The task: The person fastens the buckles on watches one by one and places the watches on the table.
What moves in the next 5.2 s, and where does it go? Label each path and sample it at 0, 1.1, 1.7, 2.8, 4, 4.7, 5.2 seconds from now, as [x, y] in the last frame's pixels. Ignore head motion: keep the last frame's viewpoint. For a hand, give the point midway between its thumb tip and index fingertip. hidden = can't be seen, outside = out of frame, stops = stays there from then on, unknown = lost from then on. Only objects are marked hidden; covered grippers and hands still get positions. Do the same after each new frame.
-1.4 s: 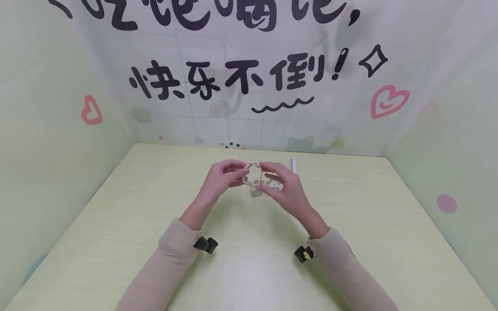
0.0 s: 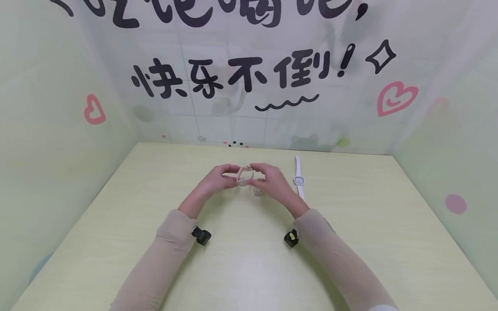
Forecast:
beige-strap watch: [245, 176] [246, 188] stops
white-strap watch: [299, 180] [299, 180] [299, 180] [298, 179] [290, 176] [281, 172] [270, 174]
left hand: [233, 176] [233, 187] [236, 178] [255, 177] [260, 184] [273, 193] [268, 177]
right hand: [241, 173] [244, 183] [267, 166] [293, 167] [285, 163] [280, 153] [270, 157]

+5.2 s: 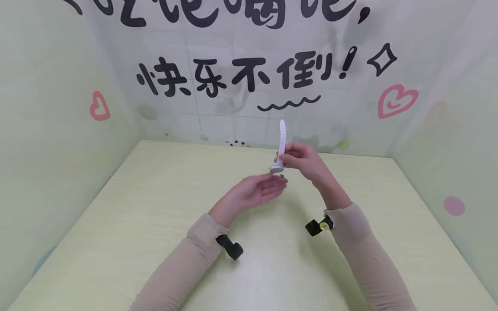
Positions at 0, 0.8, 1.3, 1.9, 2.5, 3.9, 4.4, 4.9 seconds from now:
white-strap watch: [278, 167] [272, 170] [271, 169] [268, 166] [268, 168] [262, 173] stops
left hand: [270, 175] [247, 156] [241, 150] [244, 147] [248, 150] [261, 165] [264, 169] [262, 172]
right hand: [272, 156] [271, 149] [268, 150] [264, 157] [263, 158] [261, 163] [266, 164] [267, 162]

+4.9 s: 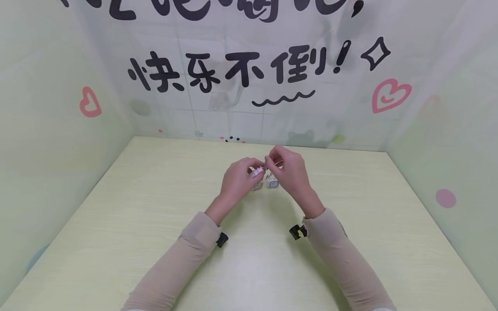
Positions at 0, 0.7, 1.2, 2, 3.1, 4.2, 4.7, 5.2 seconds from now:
right hand: [261, 158] [265, 152] [263, 159] [262, 160] [256, 168] [259, 160] stops

